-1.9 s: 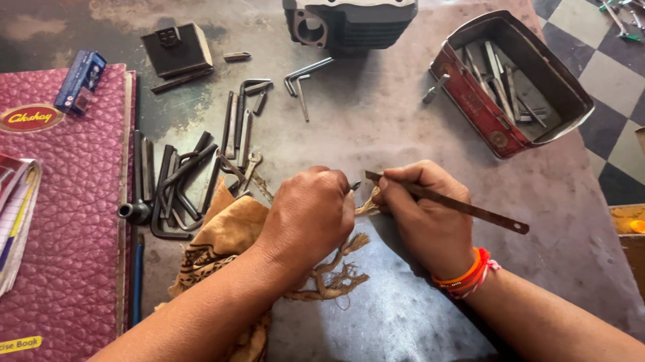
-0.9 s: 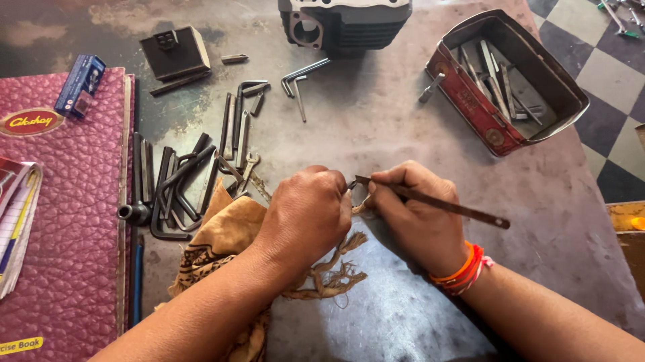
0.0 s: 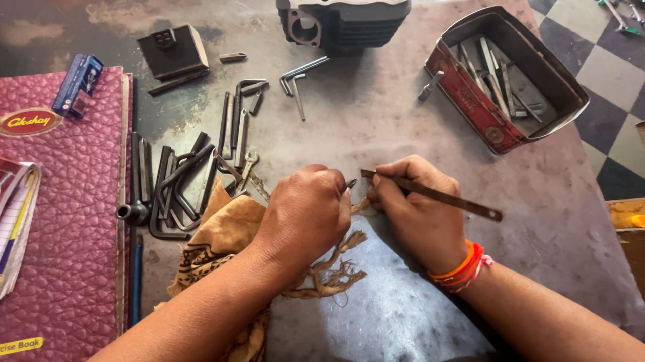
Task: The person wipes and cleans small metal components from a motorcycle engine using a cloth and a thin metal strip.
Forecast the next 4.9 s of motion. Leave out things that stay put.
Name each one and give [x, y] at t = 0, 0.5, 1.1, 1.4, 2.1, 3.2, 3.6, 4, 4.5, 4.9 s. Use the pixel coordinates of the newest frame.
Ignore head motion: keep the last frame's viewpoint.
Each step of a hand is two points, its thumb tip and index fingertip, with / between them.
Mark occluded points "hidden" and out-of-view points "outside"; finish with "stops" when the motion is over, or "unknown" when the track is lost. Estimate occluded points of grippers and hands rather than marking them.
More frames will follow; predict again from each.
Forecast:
thin rusty metal strip (hacksaw blade): [432, 194] [431, 198] [437, 198] [436, 198] [457, 194] [455, 168] [434, 164] [439, 163] [468, 182] [452, 172]
left hand: [344, 190]/[339, 198] [345, 190]/[338, 198] [341, 198]/[335, 198] [339, 201]/[336, 196] [343, 185]/[335, 187] [332, 194]/[331, 192] [332, 197]/[330, 198] [340, 205]/[333, 206] [341, 193]/[346, 187] [347, 199]/[340, 200]
right hand: [377, 180]/[376, 177] [378, 180]/[377, 177] [374, 184]/[374, 181] [373, 183]/[374, 179] [396, 173]/[396, 165] [390, 177]/[387, 174] [376, 180]/[374, 176] [379, 180]/[377, 177] [398, 185]/[395, 178] [392, 183]/[388, 180]

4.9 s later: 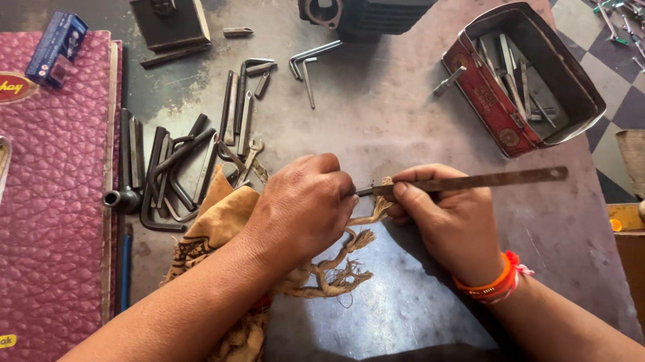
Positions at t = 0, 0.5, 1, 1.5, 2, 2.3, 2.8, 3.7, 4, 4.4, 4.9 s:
thin rusty metal strip (hacksaw blade): [471, 182] [457, 168] [456, 163] [453, 157] [457, 159] [450, 161] [474, 153] [475, 216] [455, 226] [428, 239] [501, 267]
small dark metal rod: [363, 192] [358, 192] [356, 191] [356, 190] [359, 190] [357, 190] [368, 188] [367, 186] [356, 161] [368, 217] [366, 225]
tan patterned cloth with tassels: [214, 228] [214, 228] [214, 228] [214, 228] [214, 228] [214, 228] [214, 228] [214, 228] [210, 242] [203, 245] [203, 245]
left hand: [353, 200]/[344, 200] [350, 199]/[343, 203] [348, 196]/[344, 201] [345, 196]/[340, 199] [348, 195]/[344, 199] [347, 196]/[344, 197] [350, 194]/[346, 200] [353, 188]/[351, 184] [344, 170]/[340, 165] [353, 214]/[353, 213] [346, 225]/[349, 225]
right hand: [403, 186]/[397, 182] [391, 181]/[387, 178] [388, 176]/[383, 175] [385, 173]/[379, 173] [386, 176]/[380, 176] [385, 177]/[378, 176] [408, 160]/[401, 158] [473, 233]/[488, 187] [327, 349]/[306, 332] [439, 264]/[430, 232] [408, 244]/[379, 221]

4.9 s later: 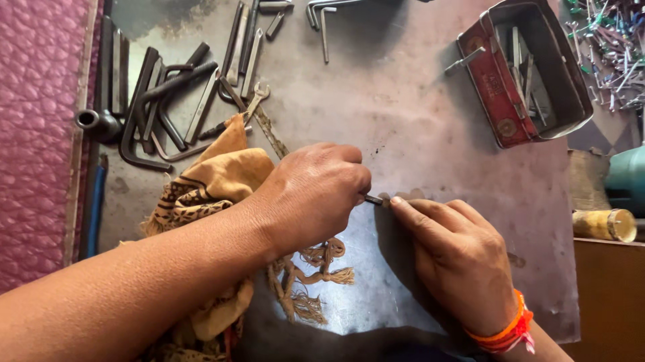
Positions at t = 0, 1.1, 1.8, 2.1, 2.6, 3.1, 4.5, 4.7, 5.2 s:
thin rusty metal strip (hacksaw blade): [514, 259] [518, 248] [497, 236] [499, 241] [507, 246] [523, 248] [520, 238] [516, 232] [514, 233]
small dark metal rod: [373, 200] [371, 203] [359, 197] [363, 198] [368, 200] [375, 202] [367, 199] [365, 194] [361, 193]
left hand: [352, 197]/[354, 197] [343, 200]/[351, 202] [339, 200]/[348, 200] [340, 196]/[348, 197] [347, 197]/[354, 198] stops
right hand: [417, 226]/[393, 198] [413, 232]/[385, 198] [391, 224]/[369, 195] [389, 222]/[363, 195] [397, 226]/[375, 198] [402, 226]/[381, 198] [413, 231]/[383, 195] [410, 232]/[385, 198] [394, 232]/[377, 200]

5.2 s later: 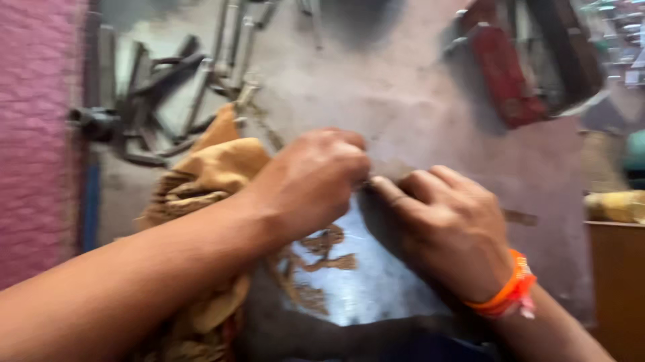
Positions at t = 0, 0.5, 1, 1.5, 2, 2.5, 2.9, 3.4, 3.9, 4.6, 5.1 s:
thin rusty metal strip (hacksaw blade): [520, 217] [518, 217] [525, 220] [550, 239] [524, 235] [523, 226] [527, 232] [532, 239] [533, 242] [529, 240] [524, 235]
small dark metal rod: [365, 184] [364, 185] [375, 191] [386, 198] [377, 193] [375, 188] [378, 195] [379, 196] [378, 198] [371, 197] [370, 196]
right hand: [399, 222]/[381, 190] [398, 219]/[379, 190] [394, 216]/[380, 192] [434, 220]/[401, 191] [424, 219]/[399, 191] [411, 215]/[387, 187] [424, 212]/[408, 190] [426, 221]/[402, 195] [421, 230]/[393, 197] [403, 224]/[384, 196] [408, 223]/[382, 191]

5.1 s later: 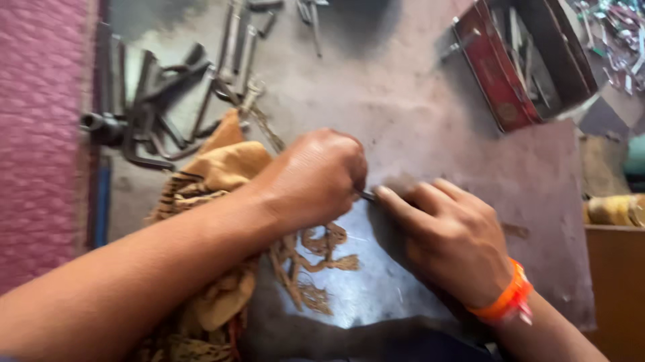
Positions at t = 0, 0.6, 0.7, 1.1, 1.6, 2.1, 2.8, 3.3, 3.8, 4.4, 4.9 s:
thin rusty metal strip (hacksaw blade): [515, 230] [525, 242] [508, 220] [520, 245] [520, 235] [518, 239] [519, 235] [511, 223] [520, 242] [508, 228] [527, 248]
right hand: [404, 222]/[379, 190] [406, 227]/[379, 192] [399, 224]/[375, 191] [407, 226]/[379, 196] [412, 224]/[382, 194] [419, 223]/[394, 199] [413, 231]/[385, 198] [396, 223]/[375, 196] [397, 224]/[375, 193] [390, 219]/[371, 192] [402, 226]/[379, 196]

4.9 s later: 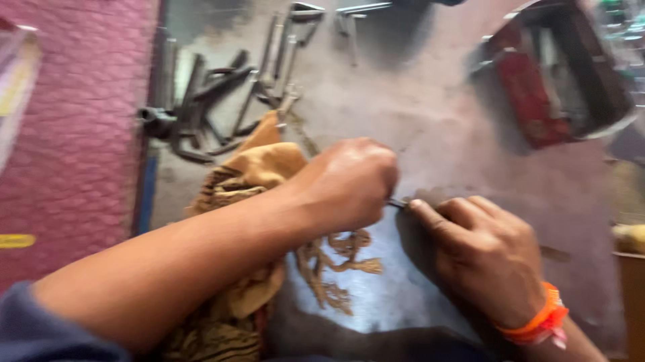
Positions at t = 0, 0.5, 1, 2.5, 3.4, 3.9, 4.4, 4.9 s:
thin rusty metal strip (hacksaw blade): [552, 253] [557, 249] [543, 243] [547, 239] [544, 238] [549, 250] [557, 254] [541, 242]
right hand: [422, 227]/[400, 196] [442, 216]/[422, 192] [432, 224]/[415, 202] [424, 230]/[402, 198] [416, 228]/[396, 199] [424, 238]/[402, 203] [423, 237]/[402, 202] [408, 235]/[394, 199]

